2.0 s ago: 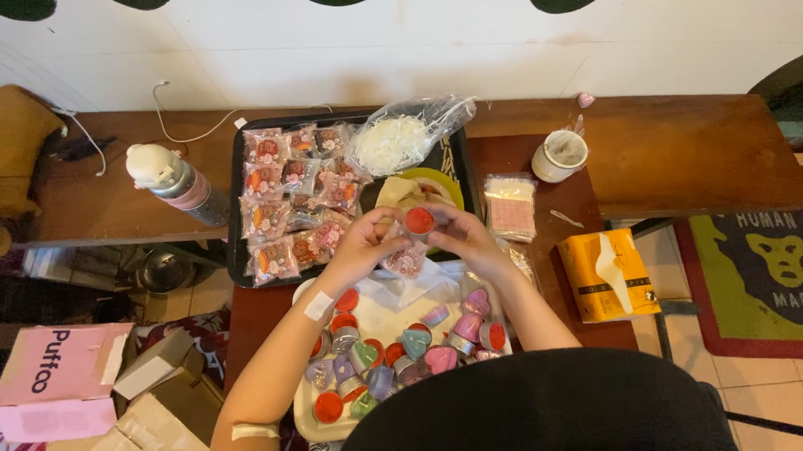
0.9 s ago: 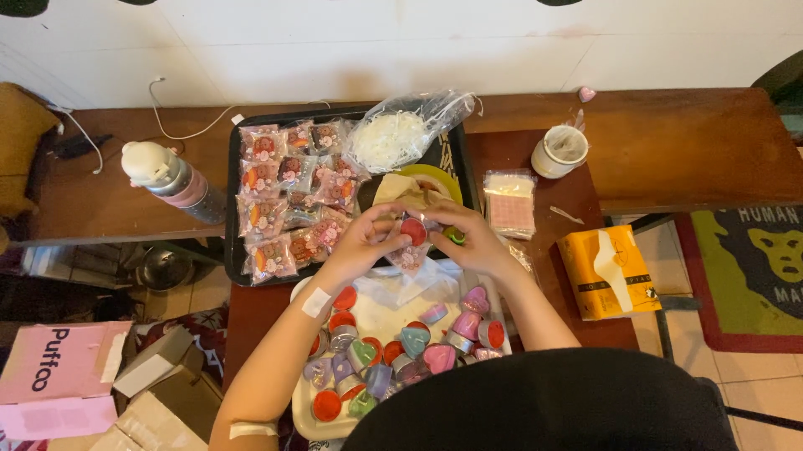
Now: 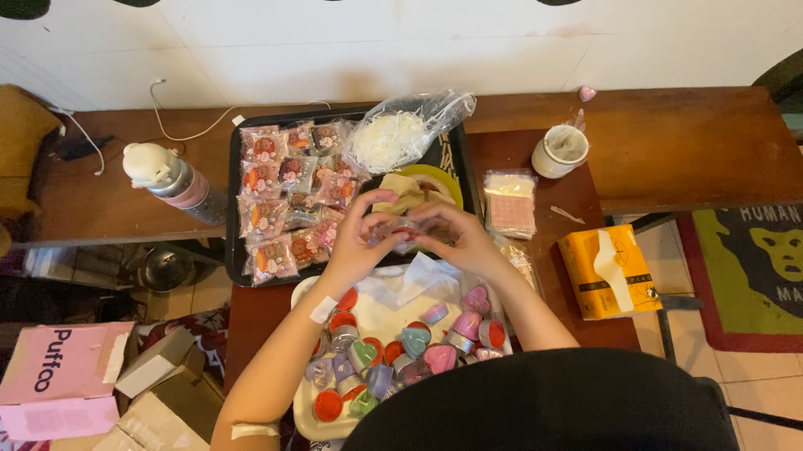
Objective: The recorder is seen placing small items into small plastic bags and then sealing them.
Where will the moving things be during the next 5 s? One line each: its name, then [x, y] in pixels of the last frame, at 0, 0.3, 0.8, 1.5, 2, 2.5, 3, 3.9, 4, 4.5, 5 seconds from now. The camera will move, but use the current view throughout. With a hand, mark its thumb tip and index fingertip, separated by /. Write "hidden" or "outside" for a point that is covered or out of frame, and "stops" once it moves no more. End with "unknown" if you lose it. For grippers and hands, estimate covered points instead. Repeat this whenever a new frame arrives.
red tealight candle: [405, 234] [407, 227] [414, 218] [399, 230] [399, 234] [405, 240] [402, 244] [398, 233] [395, 238] [396, 251] hidden
left hand: [402, 239]/[392, 195] [405, 239]/[393, 196] [391, 221]/[388, 198] [384, 216]/[378, 196] [386, 216]/[385, 200] [392, 219]/[383, 200] [386, 215]/[376, 191] [390, 219]/[396, 206] [387, 213]/[399, 205] [392, 227]/[410, 228] [410, 240]/[406, 214]
right hand: [419, 242]/[416, 219] [423, 237]/[416, 213] [434, 223]/[428, 202] [429, 228]/[418, 218] [419, 234]/[411, 215] [423, 239]/[407, 218] [421, 234]/[409, 223] [416, 242]/[411, 214] [418, 245]/[409, 210] [417, 245]/[408, 231] [434, 214]/[431, 217]

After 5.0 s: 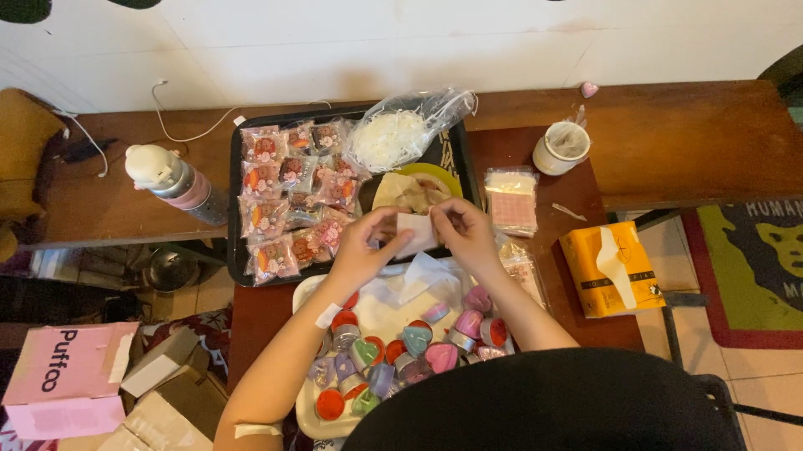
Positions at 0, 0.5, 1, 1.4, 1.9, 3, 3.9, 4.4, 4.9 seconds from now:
small pink patterned plastic bag: [415, 233] [413, 235] [417, 239] [412, 239] [419, 226] [365, 232] stops
red tealight candle: [351, 301] [351, 301] [351, 301] [351, 301] [351, 301] [351, 301] [374, 262] [414, 224] [401, 226]
crumpled beige tissue: [403, 193] [403, 193] [403, 193] [403, 193] [403, 193] [403, 193] [417, 199] [426, 206] [413, 204]
left hand: [412, 240]/[408, 214] [396, 222]/[403, 211] [394, 223]/[404, 217] [386, 221]/[391, 223] [394, 221]/[401, 207] [352, 246]/[344, 244] [385, 274]/[381, 230] [408, 231]/[401, 196] [397, 223]/[396, 199]
right hand: [435, 213]/[433, 217] [430, 219]/[432, 216] [440, 217]/[441, 216] [438, 220]/[441, 221] [436, 214]/[436, 204] [423, 238]/[425, 224] [442, 212]/[440, 178] [424, 239]/[419, 211] [412, 247]/[403, 220]

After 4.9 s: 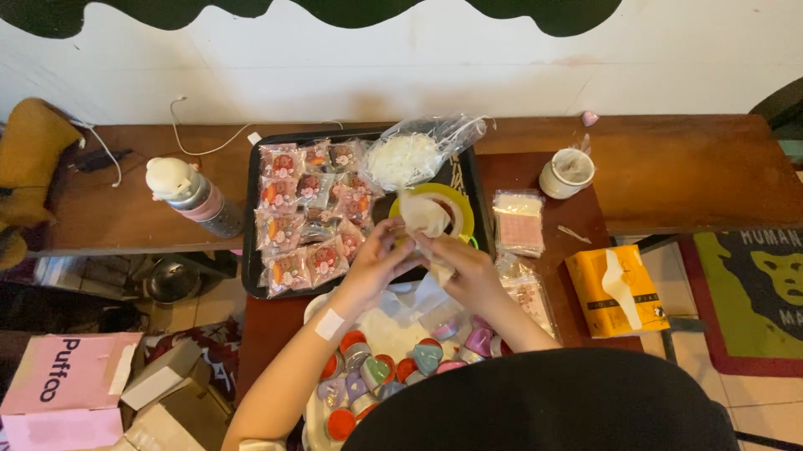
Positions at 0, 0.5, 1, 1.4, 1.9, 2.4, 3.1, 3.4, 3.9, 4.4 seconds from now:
red tealight candle: [414, 247] [417, 229] [391, 196] hidden hidden hidden hidden hidden [480, 223] [419, 250]
small pink patterned plastic bag: hidden hidden hidden hidden hidden [510, 206] [520, 195] [550, 189] [522, 200] [416, 237]
crumpled beige tissue: [427, 225] [438, 216] [447, 220] stops
pack of small plastic bags: [518, 222] [518, 222] [518, 222] [517, 218] [519, 223] [524, 226] [515, 226] [516, 227] [527, 237] [527, 237]
left hand: [409, 243]/[407, 220] [419, 243]/[412, 214] [398, 204]/[391, 180] [479, 250]/[488, 223] [490, 231]/[482, 227] [495, 234]/[493, 223] [495, 230]/[489, 227] [495, 222]/[491, 222] [482, 233]/[488, 209] [417, 252]/[430, 220]
right hand: [423, 267]/[416, 240] [438, 241]/[431, 228] [496, 220]/[508, 198] [498, 223]/[508, 223] [514, 185]/[521, 188] [516, 193]/[514, 197] [529, 180]/[533, 186] [571, 176]/[573, 178] [567, 201]/[567, 199] [424, 282]/[431, 232]

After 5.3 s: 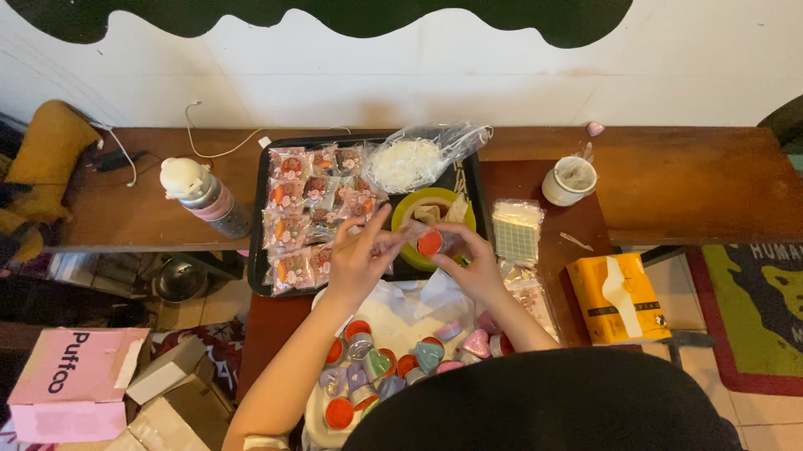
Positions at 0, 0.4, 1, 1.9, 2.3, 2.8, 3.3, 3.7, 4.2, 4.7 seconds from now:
red tealight candle: [429, 242] [431, 237] [426, 244] [426, 243] [422, 247] [414, 244] [407, 246] [407, 251] hidden hidden
small pink patterned plastic bag: [414, 231] [417, 233] [403, 229] [412, 240] [416, 243] [412, 246] [404, 251] [405, 250] [428, 255] [421, 260]
left hand: [400, 244]/[388, 207] [403, 246]/[403, 223] [407, 256]/[413, 233] [411, 255]/[413, 231] [408, 255]/[413, 229] [415, 257]/[413, 228] [416, 256]/[404, 223] [418, 262]/[405, 219] [411, 249]/[410, 232] [409, 248]/[402, 238]
right hand: [432, 259]/[435, 228] [434, 255]/[439, 231] [435, 261]/[442, 243] [434, 259]/[439, 241] [427, 264]/[436, 246] [432, 259]/[432, 241] [421, 270]/[420, 238] [428, 264]/[433, 236] [446, 243]/[454, 222] [438, 249]/[441, 233]

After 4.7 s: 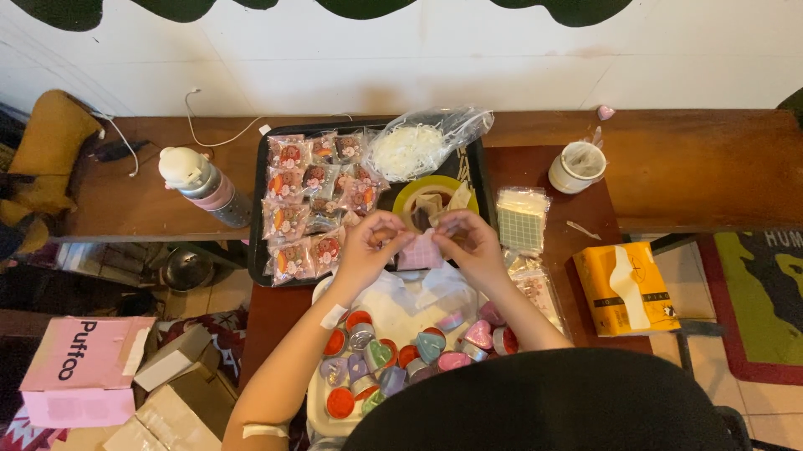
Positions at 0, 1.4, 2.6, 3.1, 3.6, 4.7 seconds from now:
small pink patterned plastic bag: [420, 251] [427, 250] [415, 237] [358, 231] [350, 230] [324, 226]
blue heart-shaped candle: [429, 343] [429, 343] [429, 343] [429, 343] [429, 343] [414, 230]
left hand: [407, 238]/[401, 229] [403, 238]/[408, 231] [397, 234]/[401, 221] [348, 239]/[343, 233] [372, 236]/[365, 224] [418, 249]/[408, 211]

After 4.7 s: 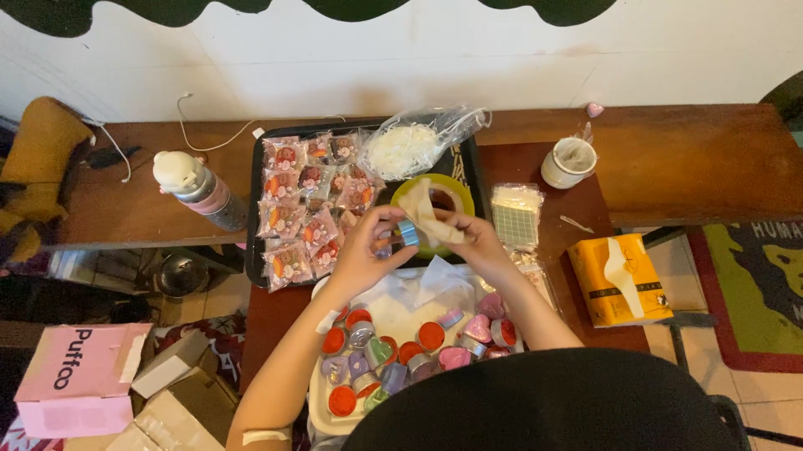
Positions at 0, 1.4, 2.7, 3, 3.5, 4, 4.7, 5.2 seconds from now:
crumpled beige tissue: [429, 214] [430, 223] [423, 240] [416, 245] [410, 254] [422, 235] [416, 253] [417, 249]
blue heart-shaped candle: [408, 233] [421, 242] [405, 249] [407, 248] [412, 247] [417, 246] hidden hidden
left hand: [413, 252]/[402, 214] [419, 262]/[404, 207] [409, 250]/[408, 222] [399, 244]/[412, 243] [406, 259]/[413, 239] [410, 256]/[407, 225] [398, 243]/[404, 230] [413, 263]/[403, 231]
right hand: [441, 242]/[440, 235] [431, 246]/[428, 238] [426, 262]/[419, 244] [415, 270]/[414, 235] [420, 270]/[406, 230] [421, 261]/[418, 229] stops

